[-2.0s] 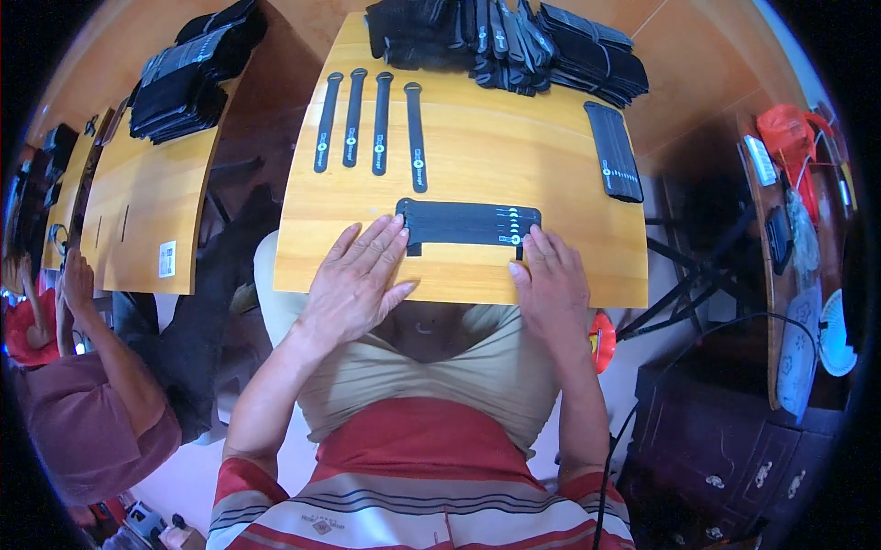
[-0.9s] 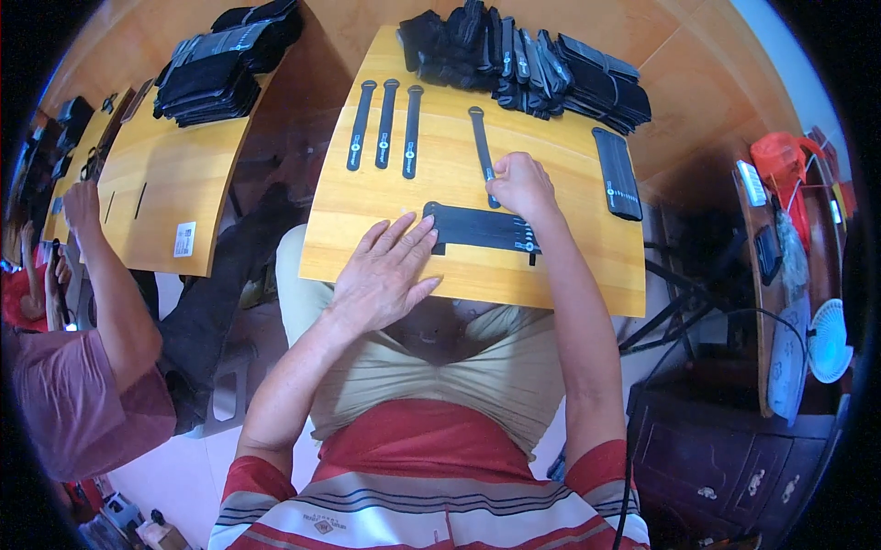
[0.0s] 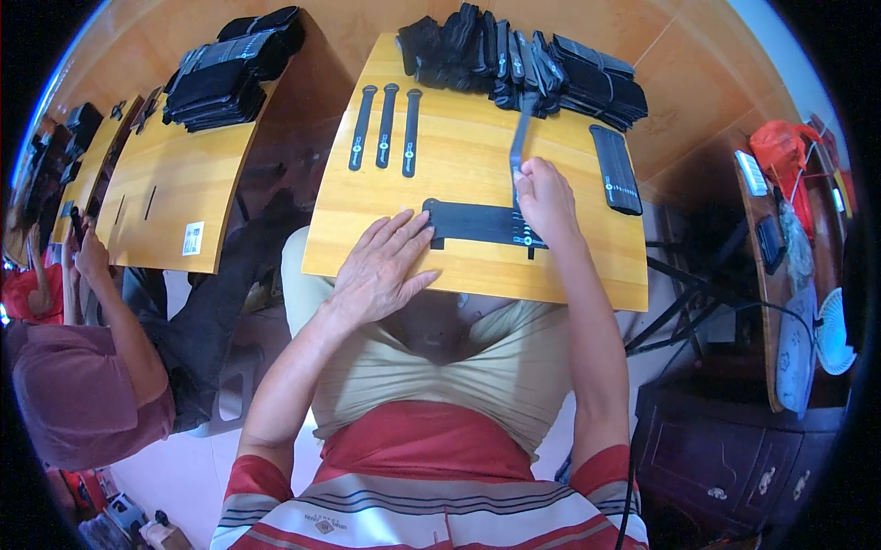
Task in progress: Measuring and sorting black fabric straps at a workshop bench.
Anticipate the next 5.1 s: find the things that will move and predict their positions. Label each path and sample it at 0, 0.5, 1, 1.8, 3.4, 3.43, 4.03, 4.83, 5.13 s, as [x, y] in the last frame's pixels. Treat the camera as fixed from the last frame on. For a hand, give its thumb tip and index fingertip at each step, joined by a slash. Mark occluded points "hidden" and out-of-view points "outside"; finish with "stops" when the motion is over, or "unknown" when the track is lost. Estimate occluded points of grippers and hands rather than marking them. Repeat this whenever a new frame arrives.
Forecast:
black fabric strap with logo: [519, 144] [459, 218] [454, 269] [487, 244] stops
left hand: [435, 273]/[425, 229] [440, 262]/[431, 224] [417, 249]/[417, 218] [421, 242]/[427, 232] [414, 245]/[414, 244] stops
right hand: [518, 175]/[522, 175] [509, 238]/[502, 225] [506, 281]/[496, 270] [549, 254]/[546, 243] [552, 256]/[550, 247] stops

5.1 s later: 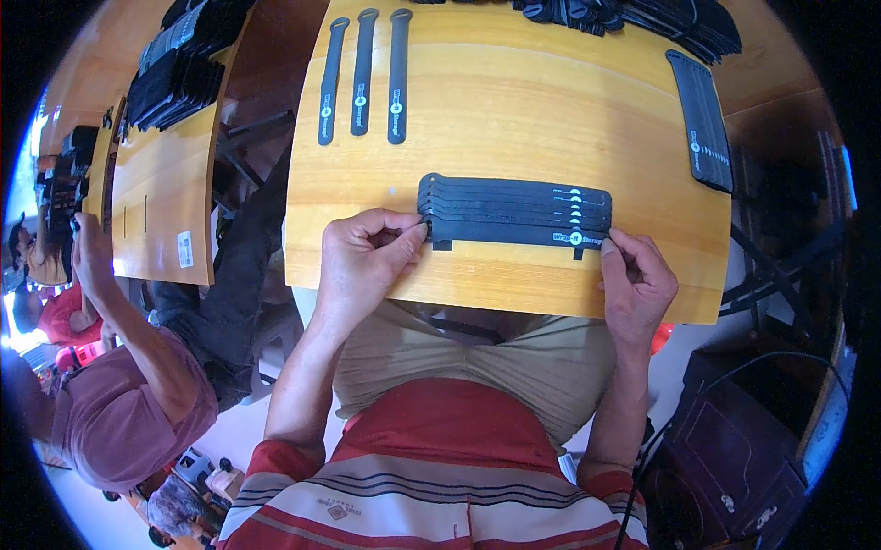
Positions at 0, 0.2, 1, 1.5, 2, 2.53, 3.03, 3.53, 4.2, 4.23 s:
left hand: [420, 228]/[421, 226] [421, 229]/[422, 227] [417, 229]/[418, 231] [419, 227]/[419, 230] [417, 228]/[418, 228] [417, 226]/[418, 229] [418, 223]/[418, 225] [421, 220]/[417, 217] [412, 219]/[408, 206] [407, 220]/[403, 202]
right hand: [608, 246]/[609, 235] [609, 245]/[609, 234] [604, 246]/[605, 235] [605, 245]/[607, 235] [604, 245]/[606, 234] [604, 245]/[605, 235] [604, 242]/[605, 232] [606, 241]/[608, 233] [456, 260]/[466, 218] [455, 259]/[465, 218]

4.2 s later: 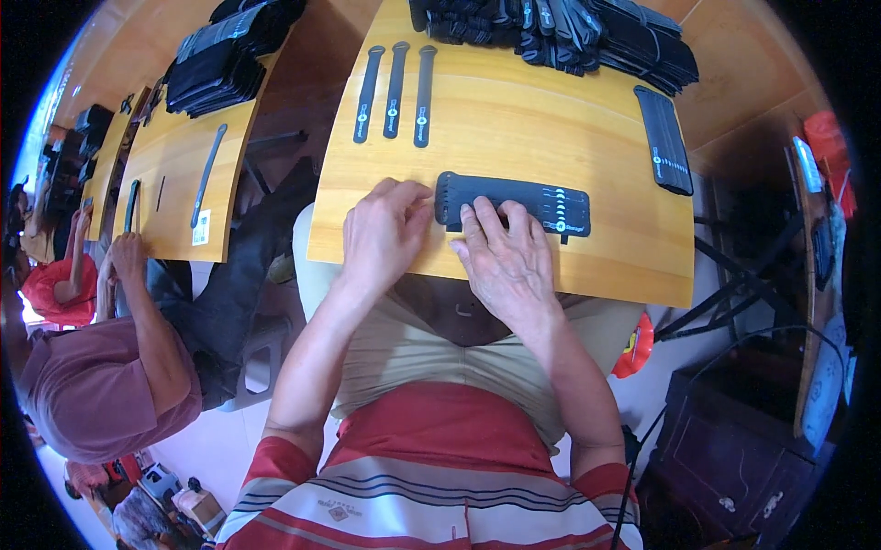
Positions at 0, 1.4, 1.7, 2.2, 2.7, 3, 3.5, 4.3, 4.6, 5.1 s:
black fabric strap with logo: [424, 96] [424, 96] [424, 96] [456, 95] [501, 150] [447, 268] [482, 250] [515, 223] stops
left hand: [421, 214]/[419, 199] [451, 262]/[447, 215] [459, 257]/[451, 215] [460, 258]/[452, 214] [450, 252]/[440, 205] [428, 228]/[423, 182] [420, 236]/[422, 223] [443, 215]/[446, 212] [440, 218]/[438, 217] [435, 221]/[435, 221]
right hand: [461, 247]/[471, 213] [552, 261]/[569, 231] [441, 157]/[460, 144] [490, 135]/[499, 120] [525, 197]/[532, 194] [493, 313]/[492, 301] [562, 277]/[561, 269] [592, 237]/[586, 229] stops

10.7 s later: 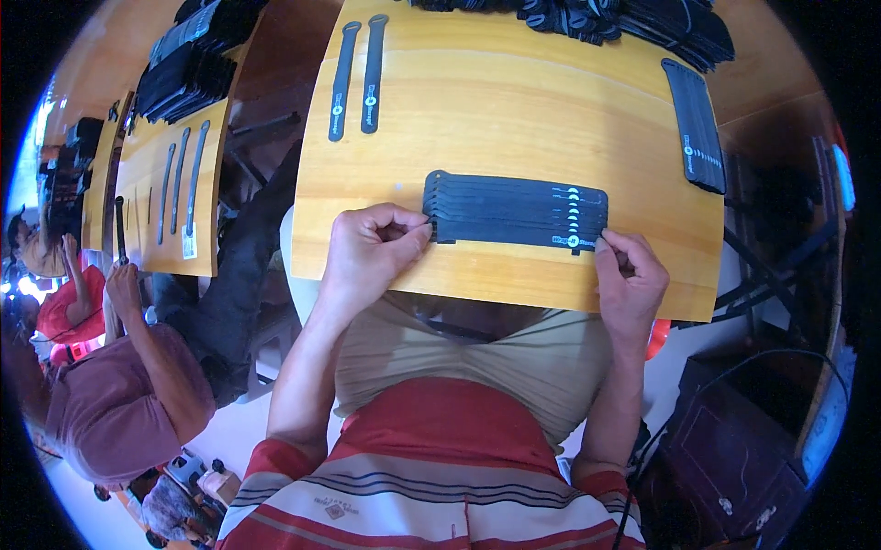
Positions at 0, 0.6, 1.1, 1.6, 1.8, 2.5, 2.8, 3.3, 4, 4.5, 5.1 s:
black fabric strap with logo: [373, 73] [373, 73] [373, 73] [373, 73] [373, 73] [373, 73] [373, 73] [373, 73] [403, 77] [421, 73] [394, 319]
left hand: [425, 229]/[423, 229] [424, 232]/[422, 229] [425, 232]/[421, 228] [423, 231]/[420, 227] [423, 231]/[422, 226] [464, 277]/[467, 221] [433, 288]/[434, 229] [398, 316]/[387, 289] [399, 330]/[397, 308] [400, 331]/[398, 309] [356, 304]/[362, 301]
right hand: [602, 245]/[602, 236] [602, 243]/[604, 236] [601, 244]/[603, 236] [599, 244]/[601, 235] [600, 242]/[603, 232] [480, 273]/[493, 228] [548, 278]/[571, 235] [382, 148]/[399, 124] [434, 125]/[447, 116] [468, 131]/[476, 123] [494, 341]/[492, 324]

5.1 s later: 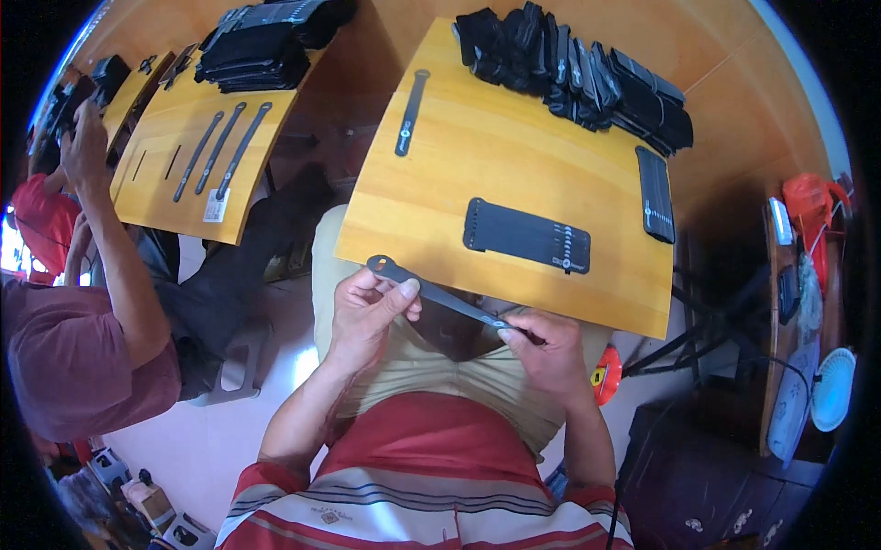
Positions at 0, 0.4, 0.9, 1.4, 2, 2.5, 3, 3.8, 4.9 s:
black fabric strap with logo: [443, 297] [494, 291] [524, 269] [524, 261] stops
left hand: [409, 282]/[413, 282] [434, 276]/[434, 269] [459, 262]/[458, 259] [455, 251]/[452, 250] [454, 252]/[453, 250] [449, 252]/[446, 250] stops
right hand: [507, 335]/[505, 321] [558, 322]/[555, 313] [586, 291]/[582, 278] [587, 284]/[584, 274] stops

